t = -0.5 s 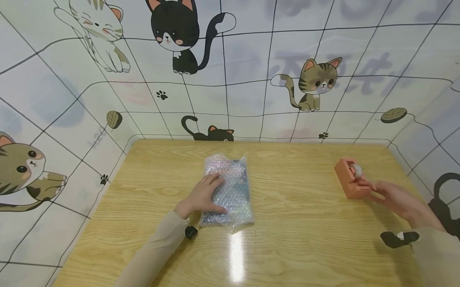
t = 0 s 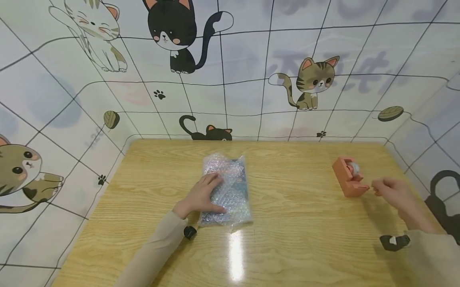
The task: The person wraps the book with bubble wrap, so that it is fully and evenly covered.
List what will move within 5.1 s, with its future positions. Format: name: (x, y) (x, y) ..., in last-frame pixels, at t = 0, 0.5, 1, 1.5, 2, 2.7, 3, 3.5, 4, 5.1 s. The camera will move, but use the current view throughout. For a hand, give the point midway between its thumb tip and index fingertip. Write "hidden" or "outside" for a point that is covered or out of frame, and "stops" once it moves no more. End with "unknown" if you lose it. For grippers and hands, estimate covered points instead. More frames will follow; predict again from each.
strip of clear adhesive tape: (367, 183) (362, 184) (362, 188) (362, 191) (361, 192) (364, 193) (365, 196) (335, 175) (299, 165) (233, 175)
right hand: (374, 185) (370, 191) (368, 194) (368, 200) (361, 197) (365, 200) (362, 200) (337, 182) (305, 170) (239, 179)

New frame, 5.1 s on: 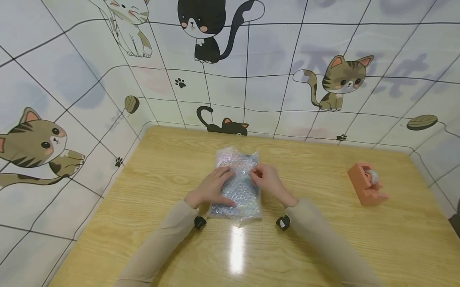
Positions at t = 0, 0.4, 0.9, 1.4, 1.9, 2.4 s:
strip of clear adhesive tape: (247, 171) (242, 174) (239, 178) (238, 181) (238, 182) (241, 184)
right hand: (253, 176) (248, 179) (245, 183) (243, 185) (243, 187) (247, 191)

